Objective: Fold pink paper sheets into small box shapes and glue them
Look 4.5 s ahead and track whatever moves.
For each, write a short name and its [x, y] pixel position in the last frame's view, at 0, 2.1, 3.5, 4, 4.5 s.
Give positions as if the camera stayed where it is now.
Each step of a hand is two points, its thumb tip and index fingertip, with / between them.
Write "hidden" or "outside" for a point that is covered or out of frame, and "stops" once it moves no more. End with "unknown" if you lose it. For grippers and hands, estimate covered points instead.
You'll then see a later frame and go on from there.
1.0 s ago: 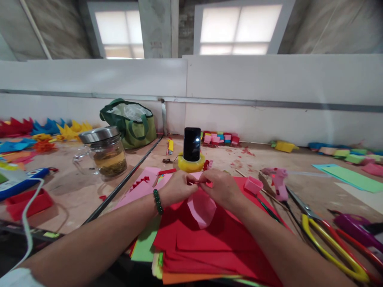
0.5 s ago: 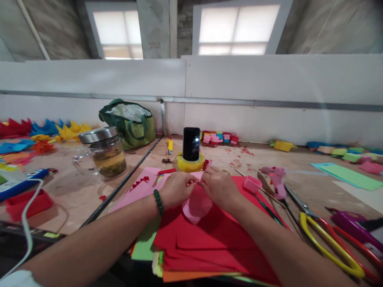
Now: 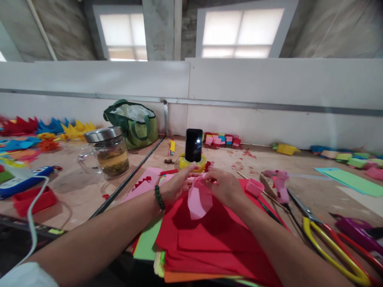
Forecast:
pink folded paper: [200, 199] [198, 198] [200, 173] [203, 185] [205, 189]

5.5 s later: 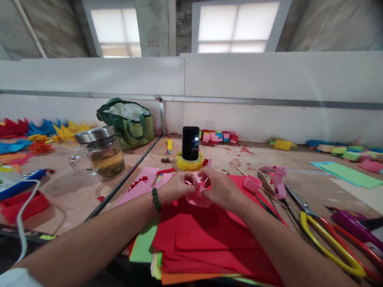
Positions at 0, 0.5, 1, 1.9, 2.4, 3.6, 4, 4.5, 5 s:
pink folded paper: [200, 191] [199, 184] [199, 182] [203, 180] [201, 180] [199, 178] [195, 176] [192, 175] [192, 174]
left hand: [194, 191]/[196, 188] [197, 181]/[195, 179] [194, 182]/[200, 176] [193, 180]/[196, 177] [200, 182]/[199, 184] [190, 181]/[191, 181] [189, 180]/[195, 178] [188, 178]/[194, 177] [187, 177]/[192, 179]
right hand: [205, 189]/[200, 181] [202, 182]/[197, 180] [204, 179]/[201, 180] [200, 180]/[198, 176] [203, 182]/[201, 182] [203, 181]/[202, 181] [204, 176]/[205, 177] [196, 178]/[199, 179] [204, 174]/[204, 175]

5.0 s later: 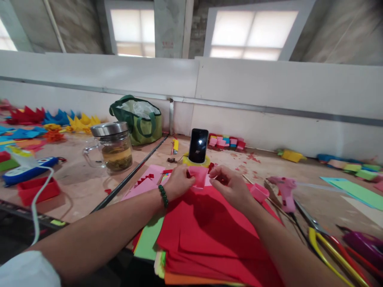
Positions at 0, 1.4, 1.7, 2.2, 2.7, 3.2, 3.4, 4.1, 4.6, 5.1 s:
pink folded paper: [198, 176] [199, 185] [200, 186] [200, 187] [200, 180] [200, 178] [200, 178] [202, 181] [200, 184] [200, 185]
left hand: [194, 179]/[198, 181] [197, 188]/[201, 188] [203, 190]/[202, 192] [200, 188]/[197, 193] [199, 178]/[206, 181] [205, 179]/[206, 181] [202, 180]/[202, 182] [197, 184]/[202, 185] [196, 184]/[202, 185] [196, 187]/[198, 189]
right hand: [212, 178]/[211, 179] [206, 189]/[201, 190] [202, 190]/[203, 197] [206, 189]/[206, 193] [211, 182]/[204, 182] [206, 183]/[208, 181] [211, 182]/[208, 183] [213, 183]/[207, 178] [208, 185]/[204, 184] [204, 185]/[205, 193]

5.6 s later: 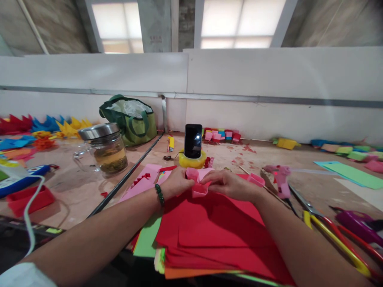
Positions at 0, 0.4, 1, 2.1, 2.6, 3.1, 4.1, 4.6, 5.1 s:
pink folded paper: [197, 183] [198, 186] [196, 185] [195, 179] [196, 179] [195, 180] [194, 174] [196, 176] [199, 176]
left hand: [191, 183]/[193, 185] [194, 186]/[194, 190] [196, 187]/[198, 190] [196, 179]/[194, 182] [200, 179]/[198, 182] [197, 181]/[200, 184] [201, 179]/[198, 183] [198, 184]/[200, 187] unknown
right hand: [207, 188]/[198, 186] [205, 189]/[201, 191] [204, 187]/[203, 189] [204, 176]/[201, 182] [203, 178]/[196, 179] [211, 165]/[207, 171] [202, 180]/[198, 178] [203, 181]/[198, 181] [207, 170]/[202, 172]

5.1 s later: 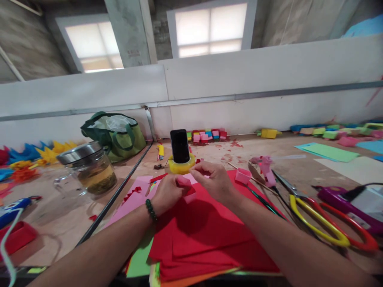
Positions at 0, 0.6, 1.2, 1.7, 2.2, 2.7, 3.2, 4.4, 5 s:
pink folded paper: [188, 180] [192, 180] [190, 182] [195, 172] [196, 176] [194, 183] [189, 182] [187, 183] [188, 186]
right hand: [192, 173]/[189, 176] [198, 179]/[193, 182] [194, 182]/[192, 184] [195, 171]/[194, 172] [196, 172]/[195, 175] [195, 183]/[201, 189] [193, 179]/[191, 181] [192, 181]/[188, 183] [192, 182]/[191, 185]

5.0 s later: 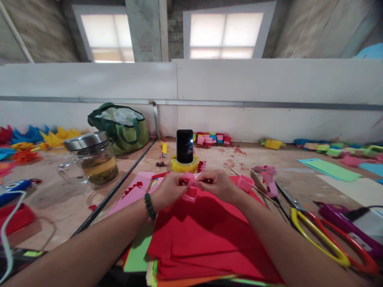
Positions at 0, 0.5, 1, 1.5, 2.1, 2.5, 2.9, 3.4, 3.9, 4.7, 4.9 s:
left hand: [191, 186]/[192, 191] [189, 191]/[192, 191] [185, 192]/[186, 199] [190, 186]/[194, 187] [195, 182]/[197, 189] [193, 188]/[197, 187] [198, 191]/[195, 199] [191, 182]/[193, 184] [191, 182]/[196, 184] [188, 182]/[192, 180] [192, 181]/[189, 180]
right hand: [196, 183]/[193, 186] [195, 182]/[194, 186] [197, 184]/[197, 187] [195, 186]/[196, 183] [196, 181]/[196, 185] [197, 182]/[193, 184] [195, 186]/[195, 191] [195, 187]/[199, 186] [196, 182]/[192, 184] [201, 178]/[196, 172] [197, 188]/[192, 180]

